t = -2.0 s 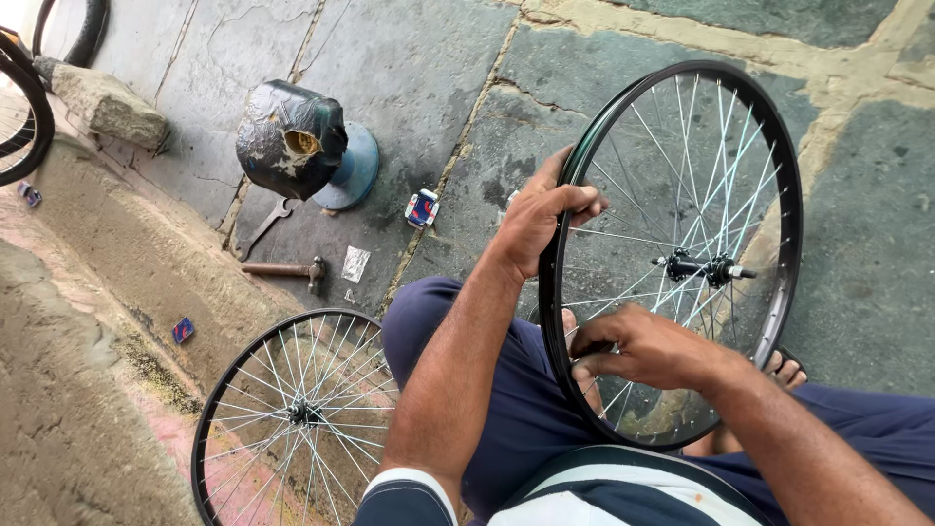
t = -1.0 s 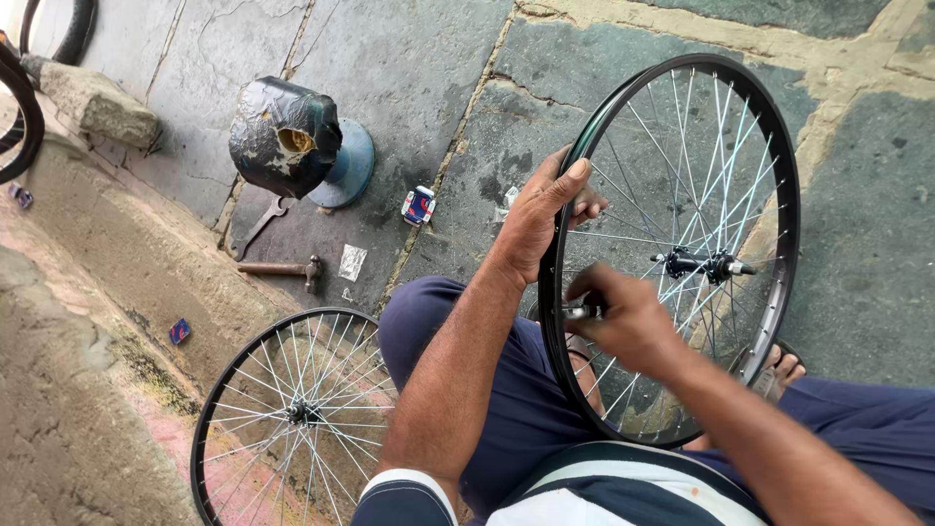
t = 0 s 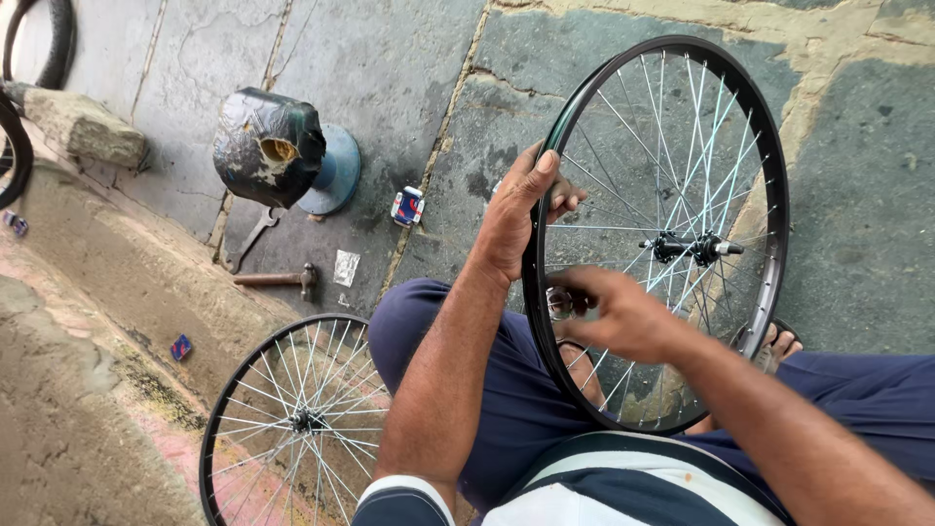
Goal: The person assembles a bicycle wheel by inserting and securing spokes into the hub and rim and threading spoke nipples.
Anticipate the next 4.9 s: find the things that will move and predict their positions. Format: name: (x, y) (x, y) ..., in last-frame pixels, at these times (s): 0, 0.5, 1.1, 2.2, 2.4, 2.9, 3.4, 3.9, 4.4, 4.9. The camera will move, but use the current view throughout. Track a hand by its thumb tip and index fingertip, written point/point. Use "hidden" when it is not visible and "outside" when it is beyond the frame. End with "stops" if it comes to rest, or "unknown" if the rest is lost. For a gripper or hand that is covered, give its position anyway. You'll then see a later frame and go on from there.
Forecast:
small round metal spoke wrench: (560, 301) (562, 302) (565, 309) (579, 283) (561, 284) (560, 294) stops
left hand: (547, 157)/(566, 147) (556, 157)/(572, 142) (556, 158)/(574, 145) (568, 187)/(557, 142) stops
right hand: (554, 332)/(549, 290) (549, 326)/(531, 295) (562, 308)/(566, 281) (581, 307)/(579, 293) (572, 290)/(562, 285) (546, 317)/(549, 305) (566, 308)/(571, 282) (567, 320)/(561, 275) (556, 308)/(560, 308) (563, 295)/(567, 271)

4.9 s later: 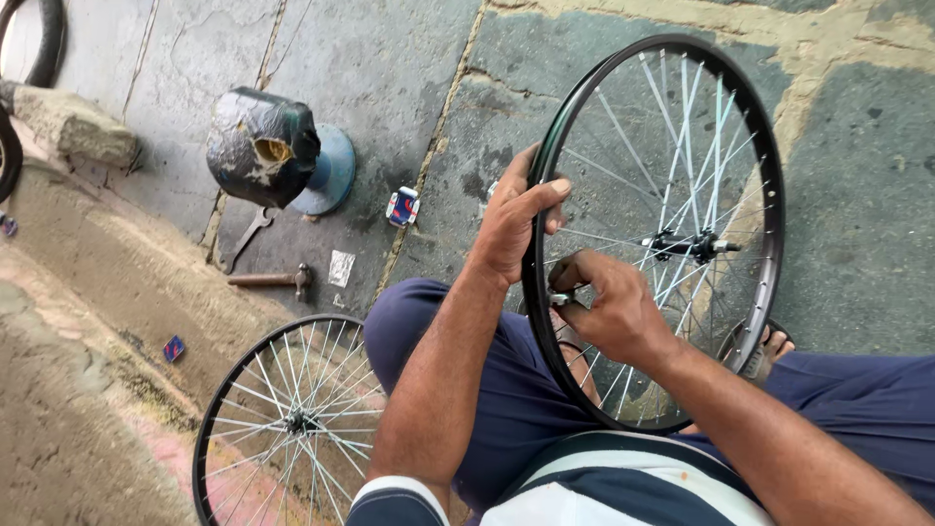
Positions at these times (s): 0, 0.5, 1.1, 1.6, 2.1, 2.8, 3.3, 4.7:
black-rimmed spoked bicycle wheel: (654, 235) (656, 232) (654, 243) (647, 236) (652, 237) (655, 233) (649, 231) (663, 271)
small round metal spoke wrench: (562, 297) (562, 294) (561, 298) (555, 300) (563, 306) (564, 307) (563, 312) (584, 317)
left hand: (563, 185)/(557, 145) (565, 186)/(558, 143) (566, 189)/(546, 123) (526, 161)/(561, 168) (542, 165)/(567, 170) (547, 164)/(572, 169) (546, 162)/(571, 168) (572, 188)/(580, 195)
right hand: (561, 295)/(565, 272) (560, 299)/(559, 264) (556, 312)/(557, 302) (561, 319)/(556, 304) (559, 330)/(550, 308) (574, 322)/(574, 302) (562, 323)/(568, 307) (581, 339)/(569, 315)

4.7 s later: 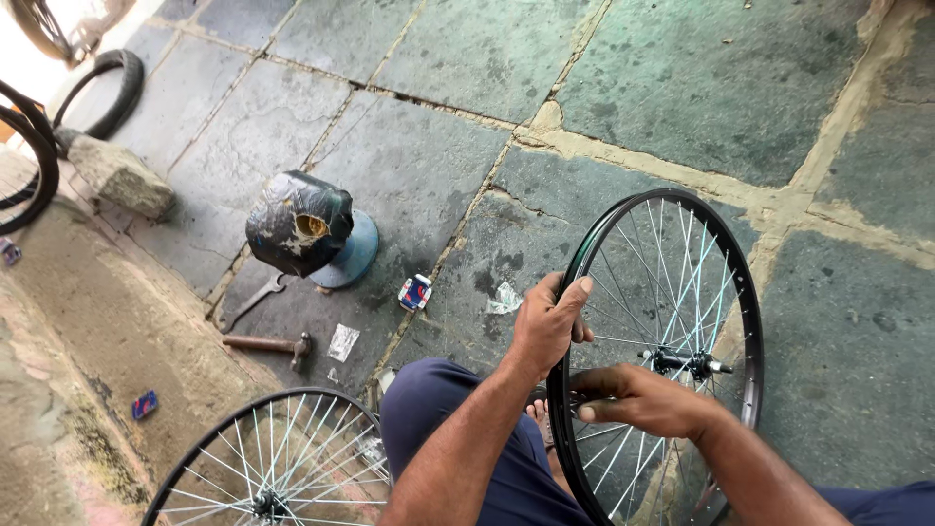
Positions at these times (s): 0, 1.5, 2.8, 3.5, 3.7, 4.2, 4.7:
black-rimmed spoked bicycle wheel: (656, 365) (645, 361) (635, 364) (651, 367) (649, 368) (645, 362) (657, 345)
small round metal spoke wrench: (579, 400) (576, 396) (584, 375) (568, 375) (567, 379) (568, 382) (567, 368)
left hand: (584, 281)/(586, 289) (577, 275)/(580, 282) (567, 277)/(567, 255) (574, 280)/(574, 258) (571, 279)/(572, 255) (570, 283)/(570, 260) (576, 273)/(573, 251)
right hand: (576, 420)/(563, 398) (573, 421)/(552, 392) (578, 390)/(581, 370) (551, 397)/(556, 379) (567, 395)/(572, 373) (555, 403)/(550, 378) (559, 396)/(577, 386)

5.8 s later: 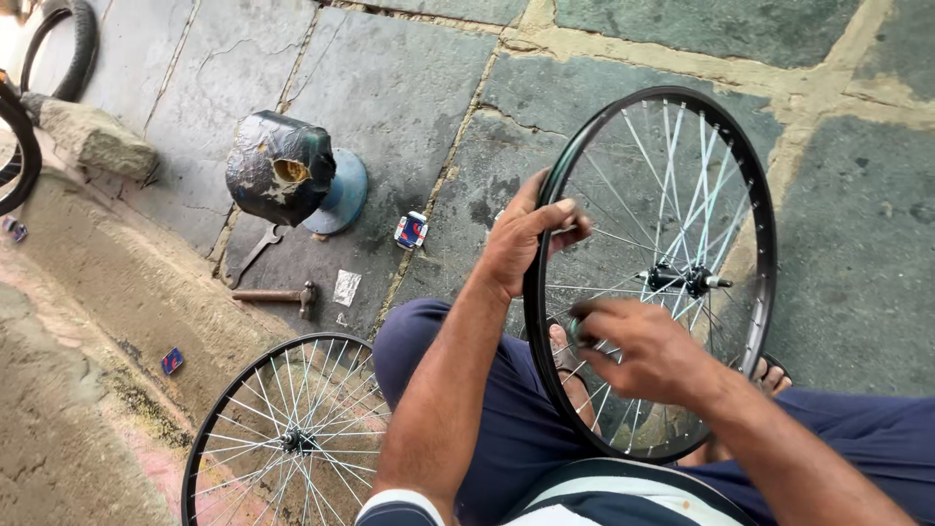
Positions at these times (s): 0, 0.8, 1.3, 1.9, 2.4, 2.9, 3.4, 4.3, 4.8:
small round metal spoke wrench: (577, 330) (559, 296) (557, 297) (562, 291) (563, 300) (565, 296) (561, 299) (559, 286) (567, 304)
left hand: (568, 204)/(565, 167) (570, 207)/(567, 172) (562, 204)/(565, 177) (566, 195)/(566, 166) (566, 197)/(567, 170) (565, 199)/(565, 173) (563, 200)/(563, 172) (566, 206)/(575, 198) (562, 207)/(571, 199)
right hand: (578, 358)/(582, 345) (558, 321)/(554, 283) (565, 299)/(557, 297) (558, 301)/(564, 289) (560, 296)/(574, 283) (564, 327)/(570, 299) (551, 318)/(538, 290) (571, 302)/(567, 293) (550, 322)/(548, 304)

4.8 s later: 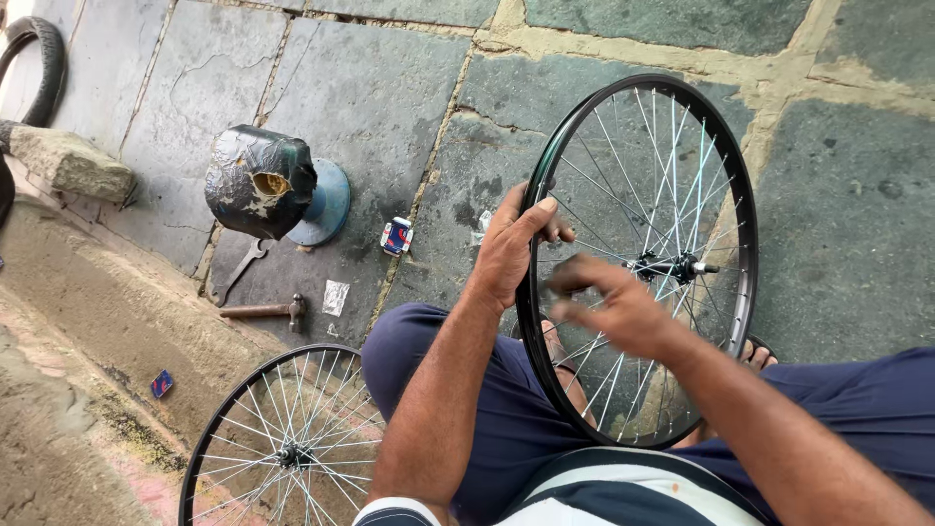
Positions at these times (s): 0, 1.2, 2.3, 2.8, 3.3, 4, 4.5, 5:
small round metal spoke wrench: (557, 297) (551, 293) (567, 324) (549, 295) (551, 301) stops
left hand: (549, 200)/(557, 191) (551, 196)/(558, 179) (552, 183)/(558, 169) (553, 198)/(553, 180) stops
right hand: (540, 315)/(538, 297) (540, 330)/(547, 302) (573, 340)/(571, 320) (550, 299)/(539, 289) (540, 314)/(547, 306) (540, 301)/(544, 276) (533, 322)/(556, 302) (531, 330)/(521, 304)

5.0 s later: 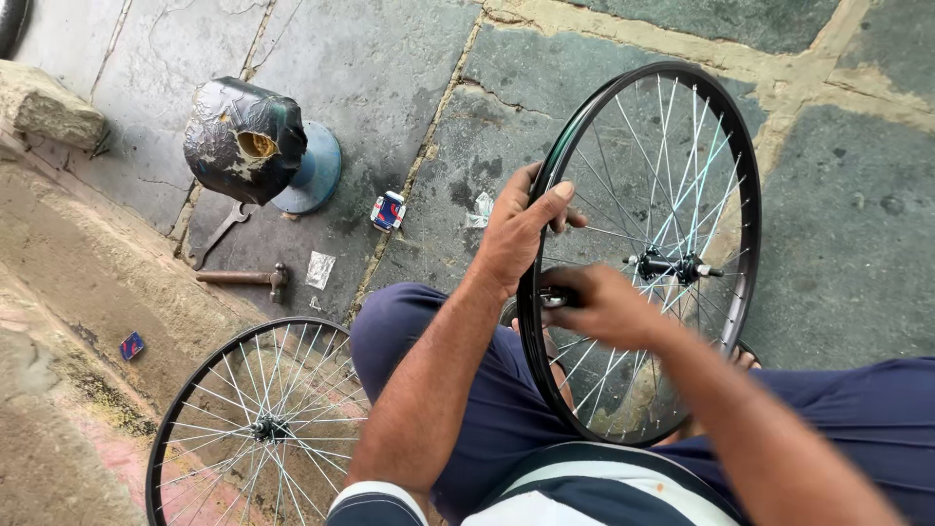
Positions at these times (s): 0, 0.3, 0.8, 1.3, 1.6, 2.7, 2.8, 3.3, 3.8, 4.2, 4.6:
black-rimmed spoked bicycle wheel: (640, 254) (643, 252) (646, 256) (649, 253) (648, 255) (662, 248) (661, 249) (659, 270) (653, 245) (654, 248) (656, 258)
small round metal spoke wrench: (554, 297) (554, 295) (561, 299) (561, 298) (564, 292) (569, 294) (564, 300) (570, 309) (559, 269) (561, 283) (563, 293)
left hand: (566, 186)/(564, 167) (571, 184)/(569, 163) (574, 186)/(574, 161) (575, 185)/(573, 161) (578, 188)/(575, 163) (579, 189)/(578, 167) (580, 189)/(578, 167) (569, 178)/(579, 152) (561, 170)/(575, 174) (563, 172)/(574, 178) (570, 182)/(581, 182)
right hand: (539, 324)/(529, 297) (552, 283)/(560, 273) (546, 294)/(557, 278) (551, 297)/(562, 285) (570, 302)/(567, 289) (571, 317)/(567, 284) (556, 291)/(572, 288) (571, 331)/(570, 311) (566, 286)/(558, 275) (560, 305)/(557, 272) (558, 295)/(559, 270)

